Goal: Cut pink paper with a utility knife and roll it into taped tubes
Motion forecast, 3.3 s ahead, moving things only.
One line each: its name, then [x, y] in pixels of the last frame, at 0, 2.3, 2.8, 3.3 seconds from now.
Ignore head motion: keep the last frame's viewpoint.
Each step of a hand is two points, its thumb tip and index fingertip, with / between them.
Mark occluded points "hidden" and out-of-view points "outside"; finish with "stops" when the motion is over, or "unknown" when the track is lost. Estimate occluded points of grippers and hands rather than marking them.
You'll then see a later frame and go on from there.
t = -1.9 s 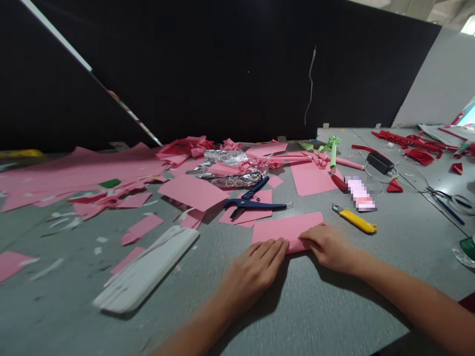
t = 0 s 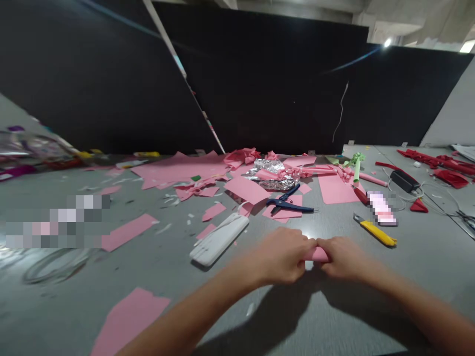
pink paper sheet rolled into a tube: [318, 254] [297, 240] [301, 239] [302, 234]
left hand: [296, 258]/[304, 260] [319, 229]/[306, 235] [331, 252]/[309, 241] [331, 230]/[310, 233]

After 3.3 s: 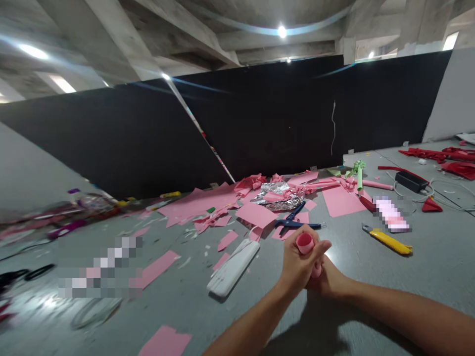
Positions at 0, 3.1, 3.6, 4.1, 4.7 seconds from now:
pink paper sheet rolled into a tube: [309, 252] [323, 280] [328, 304] [315, 301] [287, 241]
left hand: [333, 245]/[314, 250] [357, 273]/[333, 289] [364, 289]/[339, 305] [348, 284]/[331, 300] [306, 234]/[309, 237]

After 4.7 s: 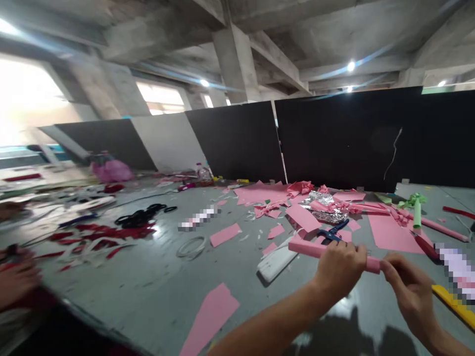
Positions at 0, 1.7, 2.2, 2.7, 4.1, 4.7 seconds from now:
pink paper sheet rolled into a tube: [334, 254] hidden hidden hidden [319, 264] [324, 281]
right hand: [379, 262]/[380, 276] [346, 304]/[362, 316] [392, 257]/[393, 258] [465, 255]/[467, 259] [367, 292]/[362, 295] [374, 301]/[363, 288]

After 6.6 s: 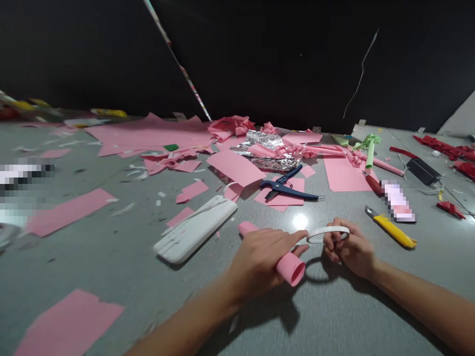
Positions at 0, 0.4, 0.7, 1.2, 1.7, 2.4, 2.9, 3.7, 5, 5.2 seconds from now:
pink paper sheet rolled into a tube: [271, 252] [249, 235] [260, 239] [254, 235] [271, 251] [263, 244] [256, 241] [259, 244] [270, 248] [267, 250]
thin roll of tape: [327, 234] [309, 231] [313, 235] [307, 233] [321, 226] [314, 228] [327, 216] [322, 222] stops
left hand: [305, 247]/[308, 236] [289, 235]/[297, 229] [296, 243]/[302, 236] [291, 234]/[299, 229] [305, 248]/[311, 239] [294, 238]/[295, 245] [297, 237]/[295, 231] [292, 238]/[295, 236] [302, 244]/[305, 239] [298, 243]/[303, 240]
right hand: [338, 250]/[340, 243] [327, 251]/[311, 240] [315, 253]/[314, 260] [319, 255]/[307, 253] [311, 249]/[315, 262] [313, 239]/[310, 247] [319, 235]/[320, 243] [316, 235]/[318, 241] [318, 241]/[313, 244] [317, 243]/[309, 238]

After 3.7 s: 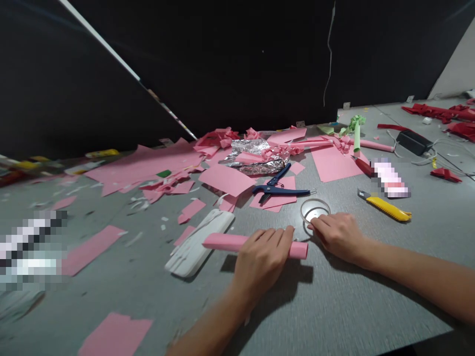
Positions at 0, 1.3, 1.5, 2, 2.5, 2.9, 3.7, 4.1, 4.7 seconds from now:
pink paper sheet rolled into a tube: [255, 245] [266, 247] [263, 249] [221, 237] [236, 245] [255, 255] [271, 244] [253, 248] [273, 246]
thin roll of tape: [315, 213] [316, 211] [314, 212] [325, 201] stops
short strip of white tape: hidden hidden hidden hidden hidden [285, 222] [321, 271] [328, 211] [338, 205]
left hand: [285, 233]/[290, 231] [295, 237]/[300, 232] [292, 237]/[298, 233] [260, 231]/[271, 230] unknown
right hand: [311, 226]/[315, 231] [313, 231]/[310, 235] [313, 233]/[305, 230] [325, 227]/[312, 220] [297, 230]/[292, 220] [276, 247]/[277, 245] [321, 279]/[346, 272] [307, 252]/[324, 219] [312, 241]/[332, 215]

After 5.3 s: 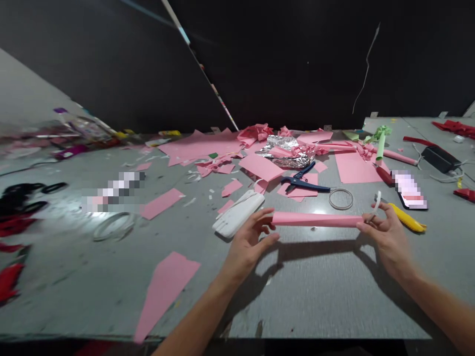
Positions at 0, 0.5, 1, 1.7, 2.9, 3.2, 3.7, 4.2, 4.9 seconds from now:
pink paper sheet rolled into a tube: [318, 220] [320, 229] [316, 233] [314, 229] [303, 233] [307, 232] [312, 234] [303, 232] [307, 232]
short strip of white tape: [377, 203] [368, 206] [362, 209] [366, 208] [361, 212] [356, 221] [358, 232] [354, 230] [335, 271]
left hand: [276, 233]/[275, 212] [282, 234]/[284, 232] [285, 232]/[282, 236] [281, 229]/[276, 221] [323, 232]/[322, 239] [326, 234]/[321, 241] [326, 236]/[322, 244] [327, 232]/[320, 240] [328, 239]/[324, 247]
right hand: [358, 220]/[372, 207] [352, 224]/[364, 212] [348, 227]/[359, 216] [349, 226]/[361, 216] [357, 231]/[359, 223] [350, 244]/[353, 227] [350, 249]/[352, 241] [353, 261]/[352, 246] [332, 276]/[353, 271]

